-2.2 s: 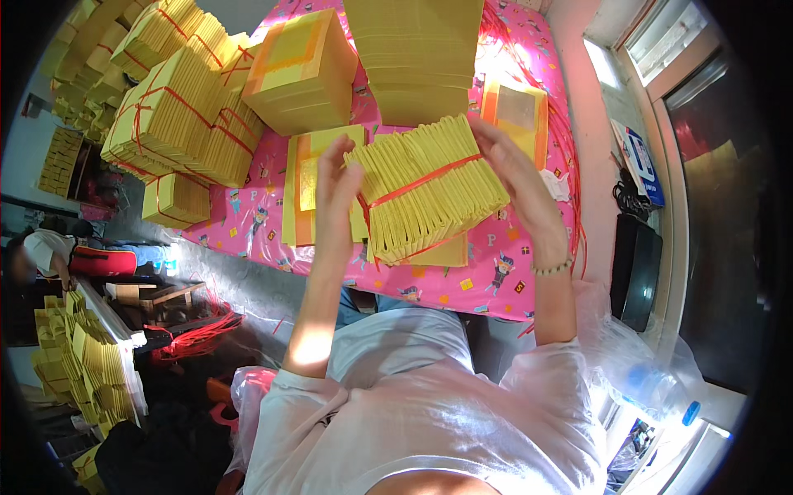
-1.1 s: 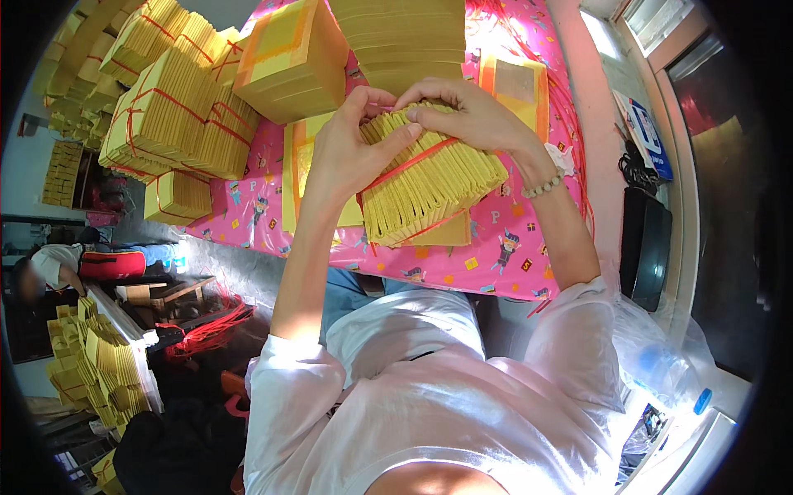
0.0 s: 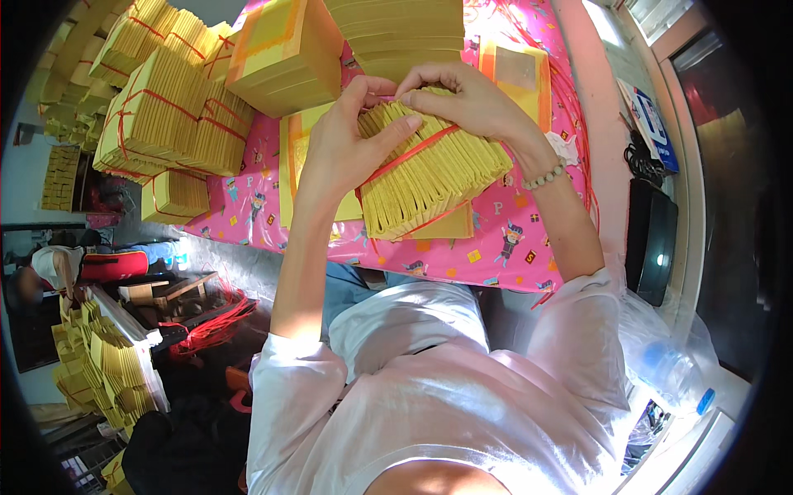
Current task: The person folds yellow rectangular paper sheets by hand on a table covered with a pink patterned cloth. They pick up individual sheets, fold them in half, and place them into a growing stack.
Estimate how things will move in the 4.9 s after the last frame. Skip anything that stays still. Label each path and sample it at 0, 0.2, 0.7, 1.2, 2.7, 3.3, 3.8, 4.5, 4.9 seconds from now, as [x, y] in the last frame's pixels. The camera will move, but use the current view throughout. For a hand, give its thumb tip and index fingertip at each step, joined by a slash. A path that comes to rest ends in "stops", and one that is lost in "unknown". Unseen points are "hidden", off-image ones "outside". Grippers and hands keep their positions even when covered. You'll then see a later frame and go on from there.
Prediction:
bundle of folded yellow paper tied with red ribbon: [432, 168] [432, 168] [428, 157] [421, 157] [417, 154] stops
left hand: [418, 122]/[390, 93] [420, 123]/[390, 93] [428, 123]/[408, 86] [471, 177]/[479, 140] [465, 178]/[471, 145] stops
right hand: [409, 100]/[408, 103] [404, 96]/[402, 99] [467, 70]/[447, 72] [447, 83]/[439, 86] [497, 136]/[492, 117] [498, 152]/[498, 144] [498, 172]/[499, 155] [492, 177]/[496, 151] [493, 174]/[494, 158]

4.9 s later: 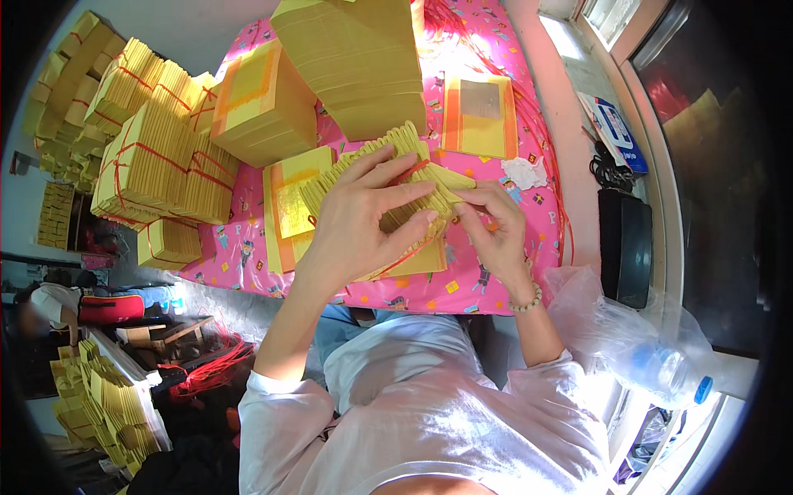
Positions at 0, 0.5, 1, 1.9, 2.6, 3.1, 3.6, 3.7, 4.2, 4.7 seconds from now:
left hand: [426, 217]/[429, 187] [426, 220]/[425, 186] [429, 218]/[442, 192] [434, 220]/[439, 201] stops

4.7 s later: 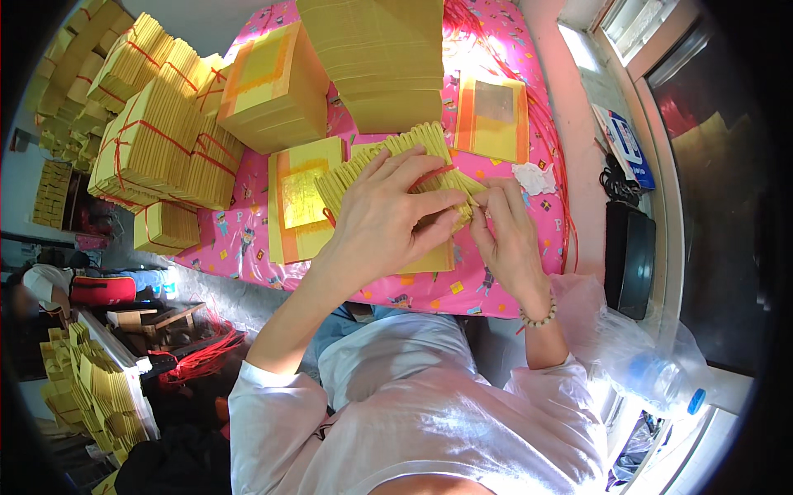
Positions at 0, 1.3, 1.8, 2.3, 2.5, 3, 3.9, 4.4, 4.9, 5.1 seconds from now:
left hand: [454, 219]/[456, 199] [399, 178]/[408, 149] [332, 211]/[297, 181] [395, 232]/[310, 170] [379, 220]/[305, 171] [324, 180]/[326, 161] [328, 191]/[325, 170] [392, 262]/[318, 213] [419, 254]/[414, 216] [419, 255]/[413, 219]
right hand: [477, 209]/[482, 197] [494, 186]/[474, 156] [480, 165]/[457, 142] [438, 195]/[444, 146] [438, 188]/[443, 145] [441, 135]/[424, 134] [443, 169]/[435, 146] [430, 243]/[453, 168] [428, 240]/[432, 190] [429, 240]/[433, 195]

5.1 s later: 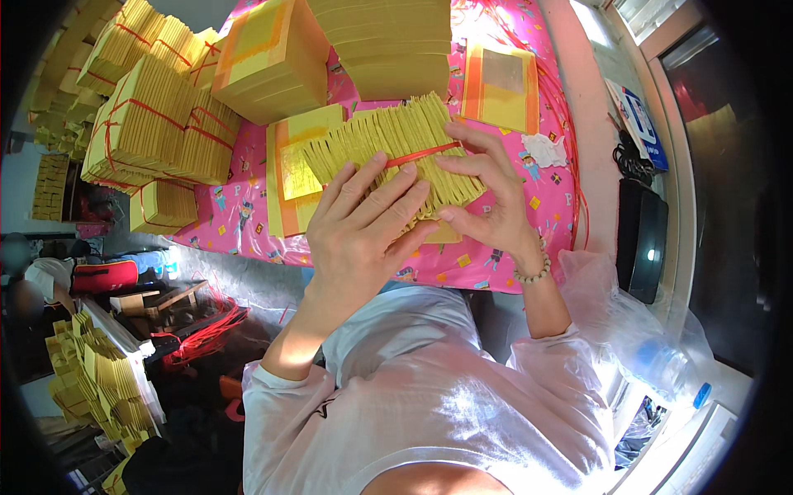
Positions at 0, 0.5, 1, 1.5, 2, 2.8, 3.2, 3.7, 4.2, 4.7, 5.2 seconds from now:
left hand: [427, 225]/[421, 187] [435, 216]/[424, 193] [436, 215]/[430, 181] [434, 218]/[423, 191] [427, 210]/[416, 188] [441, 218]/[432, 187] [416, 225]/[396, 151] [436, 203]/[418, 123] [440, 219]/[423, 129] [427, 216]/[422, 133] [423, 213]/[425, 130]
right hand: [438, 210]/[442, 161] [445, 199]/[447, 160] [464, 186]/[454, 152] [445, 190]/[446, 147] [439, 203]/[431, 172] [448, 177]/[448, 127] [454, 158]/[450, 106] [446, 118]/[435, 86] [426, 115]/[409, 98] [429, 119]/[414, 100] [430, 118]/[419, 102]

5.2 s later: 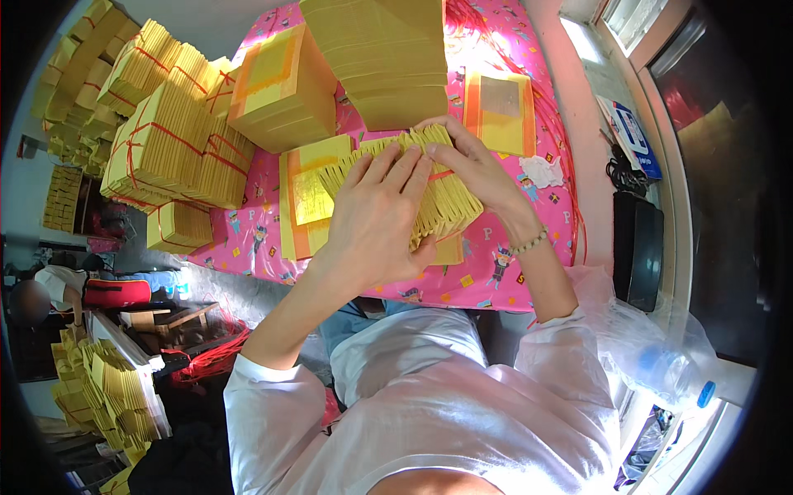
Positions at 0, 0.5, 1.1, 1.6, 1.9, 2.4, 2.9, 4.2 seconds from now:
bundle of folded yellow paper tied with red ribbon: [404, 189] [405, 195] [401, 196] [396, 202] [360, 196] [319, 199] [190, 264] [87, 146]
left hand: [424, 235]/[424, 159] [389, 223]/[348, 138] [318, 207]/[335, 182] [329, 220]/[339, 187] [299, 243]/[339, 197] [264, 259]/[294, 219] [183, 316]/[195, 272] [50, 175]/[75, 151]
right hand: [429, 147]/[419, 132] [451, 152]/[442, 117] [479, 168]/[456, 150] [447, 237]/[458, 143] [373, 284]/[336, 193] [373, 167]/[361, 151] [212, 231]/[212, 202] [406, 167]/[397, 153]

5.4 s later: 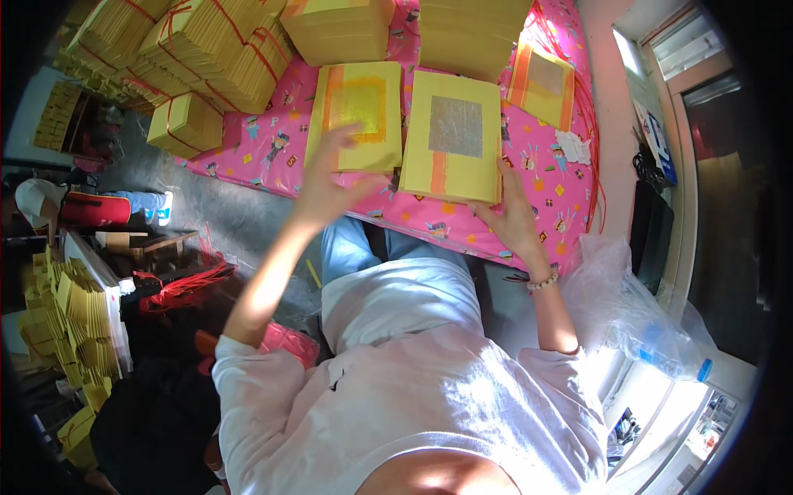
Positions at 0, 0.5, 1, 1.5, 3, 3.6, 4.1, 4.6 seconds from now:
yellow paper sheet with silver foil square: [454, 132] [454, 132] [453, 133] [453, 132] [447, 130] [476, 147] [468, 130] [463, 128]
left hand: [372, 173]/[353, 121] [417, 196]/[418, 164] [414, 192]/[415, 176] [416, 181]/[414, 178] [391, 137]/[394, 121] [459, 150]/[457, 112] [443, 140]/[441, 117] [438, 139]/[435, 112]
right hand: [476, 205]/[504, 159] [472, 203]/[499, 159] [474, 195]/[477, 182] [475, 187]/[475, 182] [534, 116]/[513, 105] [455, 128]/[440, 107] [481, 149]/[485, 114] [469, 144]/[476, 118]

